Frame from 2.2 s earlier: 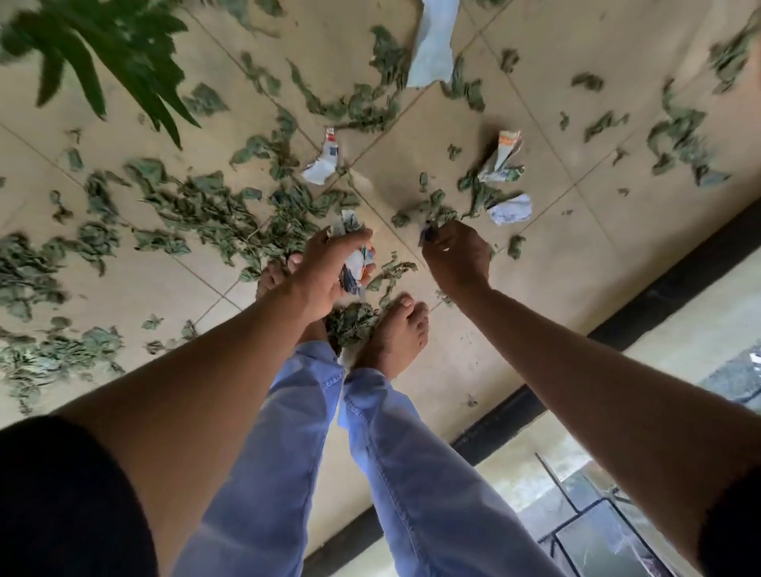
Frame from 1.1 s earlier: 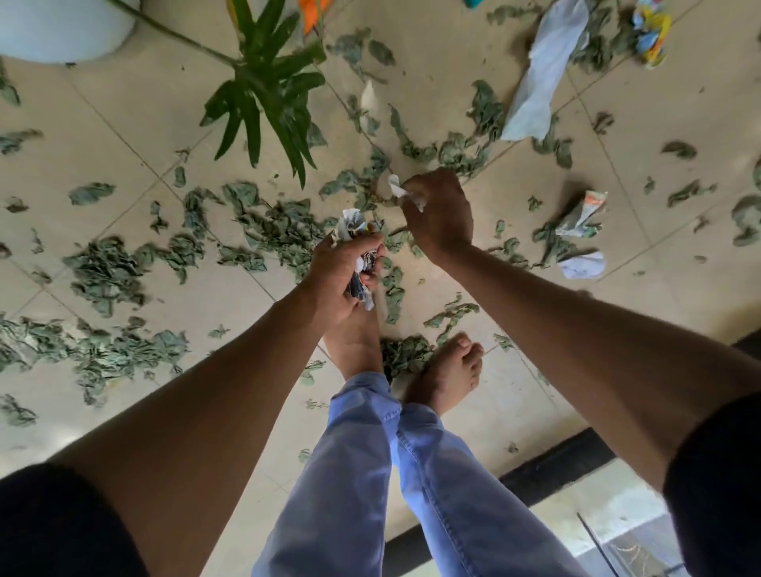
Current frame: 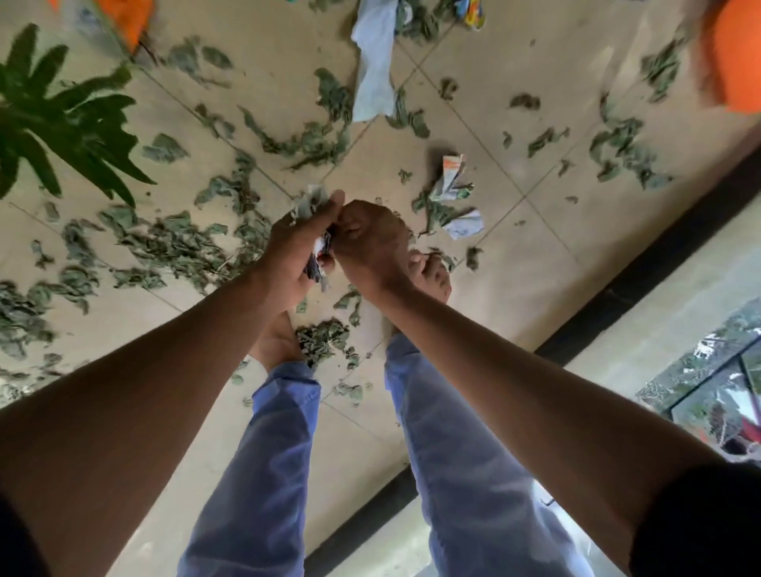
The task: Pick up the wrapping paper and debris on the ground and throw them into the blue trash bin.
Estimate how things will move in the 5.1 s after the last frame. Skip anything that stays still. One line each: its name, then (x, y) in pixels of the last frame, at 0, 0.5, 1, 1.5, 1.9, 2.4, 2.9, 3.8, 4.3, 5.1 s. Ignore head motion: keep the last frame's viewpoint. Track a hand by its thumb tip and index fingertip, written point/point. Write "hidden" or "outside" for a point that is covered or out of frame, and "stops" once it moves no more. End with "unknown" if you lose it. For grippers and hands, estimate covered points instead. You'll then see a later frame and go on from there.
bunch of crumpled wrappers: (315, 236) (349, 235) (388, 238) (382, 221) (380, 226) (376, 167) (330, 165) (402, 129) (388, 86) (277, 112)
crumpled white paper scrap: (464, 224) (458, 227) (449, 232) hidden hidden hidden hidden hidden hidden hidden
white and orange wrapper: (449, 180) (449, 180) (449, 180) (450, 179) (457, 182) (386, 152) (338, 147) (419, 97) hidden hidden
long white paper strip: (375, 57) (375, 57) (375, 57) (375, 57) (375, 57) (375, 57) (371, 40) (439, 143) (417, 108) (296, 117)
left hand: (339, 201)/(331, 220) (373, 221)/(362, 225) (411, 224)/(406, 228) (401, 218)/(399, 206) (400, 222)/(395, 210) (402, 121)/(408, 144) (342, 156)/(343, 153) (450, 105)/(449, 101) (417, 82)/(410, 60) (290, 101)/(293, 104)
right hand: (339, 227)/(336, 237) (463, 256)/(467, 222) (455, 235)/(453, 224) (457, 196)/(458, 176) (481, 189)/(480, 157) (396, 138)/(394, 141) (369, 117)/(362, 83) (450, 124)/(458, 123) (460, 62)/(449, 59) outside

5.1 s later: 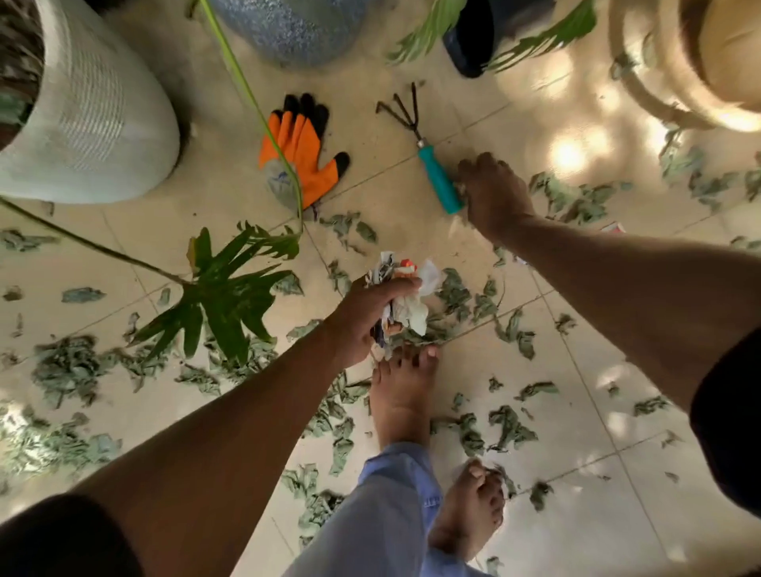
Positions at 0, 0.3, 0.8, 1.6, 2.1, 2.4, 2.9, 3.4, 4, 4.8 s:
bunch of crumpled wrappers: (401, 300) (406, 325) (502, 375) (478, 337) (517, 352) (561, 371) (554, 349) (553, 363) outside outside
long white paper strip: (415, 307) (416, 327) hidden hidden hidden hidden hidden hidden hidden hidden
small white and yellow wrapper: (457, 216) (449, 232) (524, 353) hidden hidden hidden hidden hidden hidden hidden
tiny white paper scrap: (549, 256) (549, 256) (549, 256) (528, 270) (599, 333) (579, 341) hidden hidden hidden hidden
yellow and blue wrapper: (598, 253) (598, 253) (598, 253) (598, 253) (598, 253) (598, 253) (598, 253) (643, 263) (749, 436) outside
left hand: (418, 300)/(416, 295) (410, 301)/(417, 297) (519, 356)/(529, 356) (491, 330)/(494, 319) (531, 342)/(537, 331) (578, 350)/(584, 352) (567, 339)/(570, 340) (570, 355)/(563, 348) outside outside
right hand: (468, 198)/(464, 172) (487, 256)/(476, 248) (541, 375)/(534, 382) (544, 272)/(530, 261) (615, 326)/(616, 324) (595, 344)/(597, 337) (626, 316)/(635, 293) (659, 293)/(669, 280) outside outside

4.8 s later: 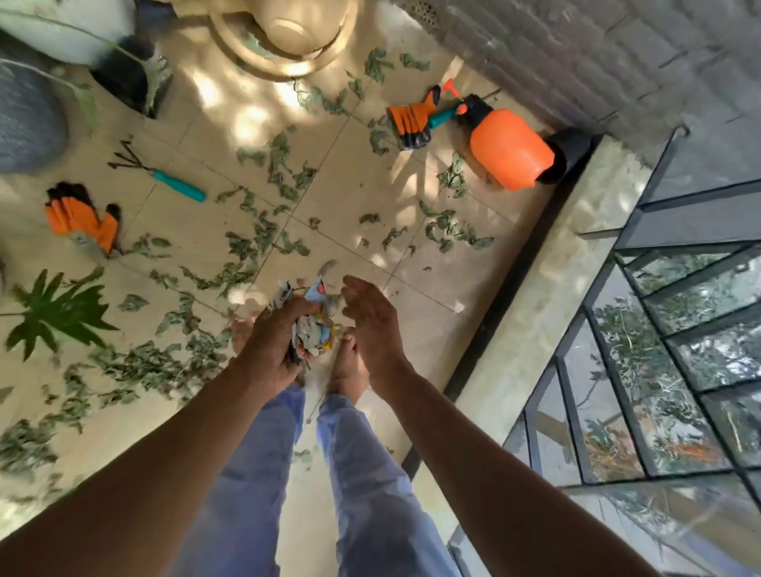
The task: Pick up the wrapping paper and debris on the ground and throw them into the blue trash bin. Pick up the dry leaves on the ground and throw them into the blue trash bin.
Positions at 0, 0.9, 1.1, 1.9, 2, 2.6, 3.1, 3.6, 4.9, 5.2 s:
bunch of crumpled wrappers: (308, 325) outside outside outside outside outside outside outside hidden hidden
yellow and blue wrapper: (317, 300) outside outside outside outside outside outside hidden hidden hidden
left hand: (319, 302)/(328, 305) (65, 573)/(77, 561) outside outside outside outside outside outside outside outside
right hand: (342, 294)/(338, 282) (66, 539)/(67, 534) outside outside outside outside outside outside outside outside

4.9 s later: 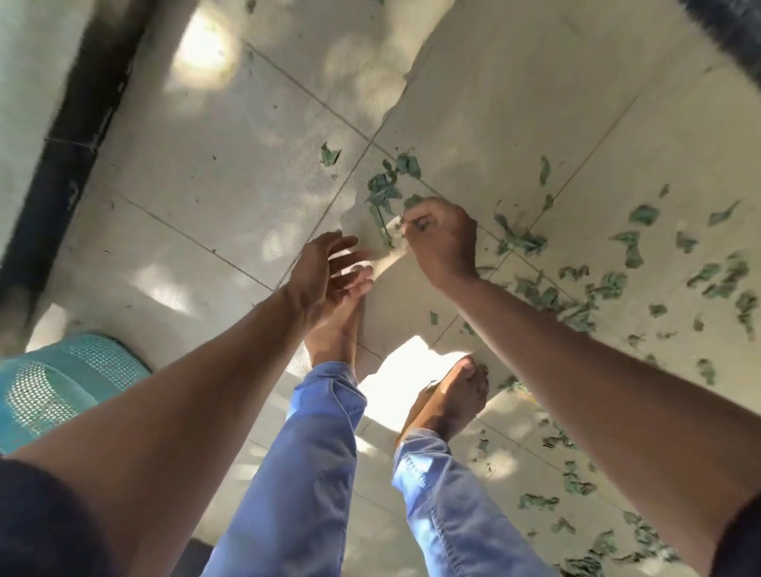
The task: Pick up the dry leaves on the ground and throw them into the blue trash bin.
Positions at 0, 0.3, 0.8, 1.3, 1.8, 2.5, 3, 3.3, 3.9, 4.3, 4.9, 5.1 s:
handful of dry leaves: (410, 222) (364, 230) (323, 257) (318, 256) (335, 246) (285, 263) (309, 269) (321, 275) (364, 335) (264, 411) (219, 482) (224, 487)
left hand: (339, 236)/(359, 244) (357, 214)/(390, 220) (320, 231)/(334, 237) (308, 230)/(329, 233) (343, 218)/(362, 217) (278, 236)/(281, 235) (303, 244)/(309, 244) (314, 249)/(324, 253) (353, 305)/(351, 306) (248, 401)/(250, 406) (202, 470)/(203, 484) (206, 478)/(209, 490)
right hand: (414, 227)/(406, 221) (369, 254)/(364, 241) (390, 197)/(392, 162) (388, 198)/(380, 194) (331, 262)/(324, 226) (350, 196)/(321, 171) (386, 236)/(384, 210) (401, 234)/(387, 230) (359, 352)/(338, 340) (273, 439)/(236, 431) (264, 367)/(239, 358) (283, 375)/(269, 371)

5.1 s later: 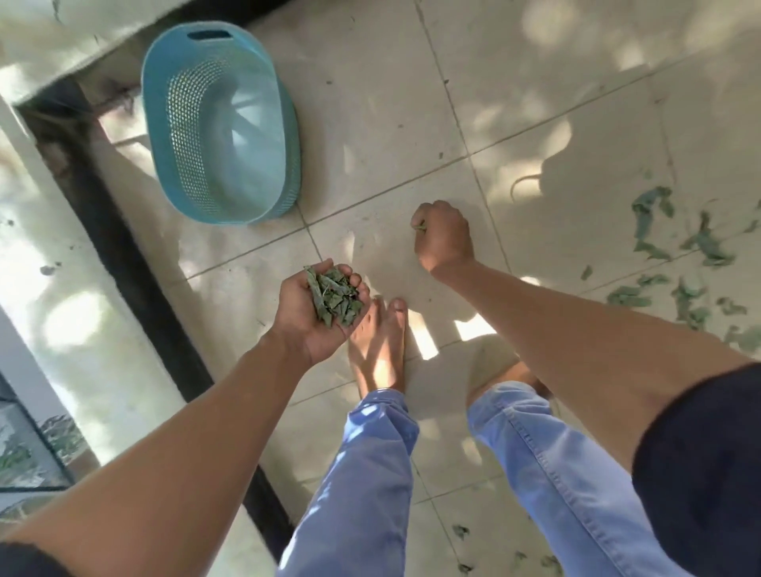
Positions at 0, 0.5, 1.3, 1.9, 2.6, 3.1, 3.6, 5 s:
handful of dry leaves: (334, 295) (529, 268) (704, 247) (648, 237) (702, 248) (733, 227) (654, 197) outside
left hand: (335, 269)/(346, 275) (543, 242)/(574, 257) (726, 230)/outside (664, 232)/(691, 239) (696, 254)/(729, 254) (740, 227)/outside (680, 187)/(692, 193) outside
right hand: (436, 234)/(419, 225) (584, 290)/(580, 276) outside (619, 306)/(642, 288) (746, 271)/(757, 264) (760, 280)/outside (681, 236)/(712, 200) outside

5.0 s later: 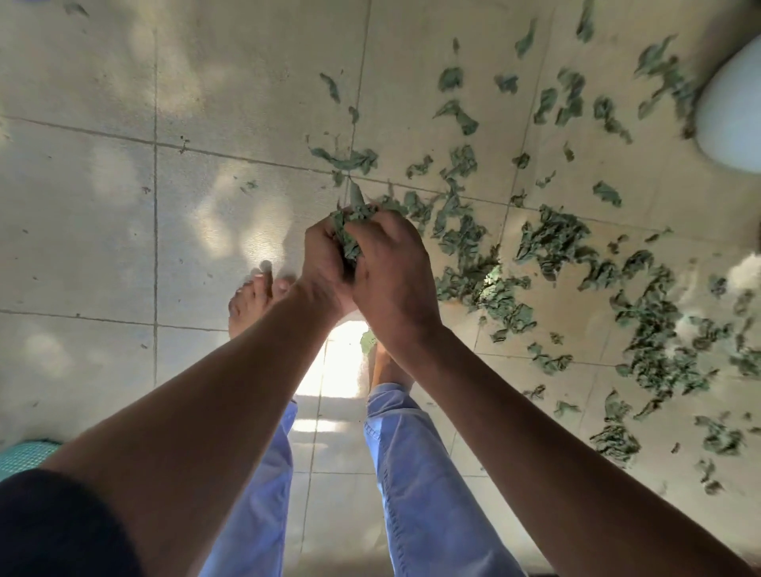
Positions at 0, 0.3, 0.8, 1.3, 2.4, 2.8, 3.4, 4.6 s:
handful of dry leaves: (351, 226) (378, 234) (377, 267) (402, 273) (504, 211) outside outside hidden
left hand: (363, 231)/(368, 227) (384, 223)/(410, 220) (385, 250)/(402, 251) (413, 256)/(429, 256) (489, 199)/(529, 187) outside (221, 250)/(216, 247) (296, 272)/(289, 267)
right hand: (366, 265)/(352, 234) (411, 283)/(405, 242) (448, 293)/(467, 261) (471, 288)/(476, 274) (546, 228)/(545, 187) outside unknown

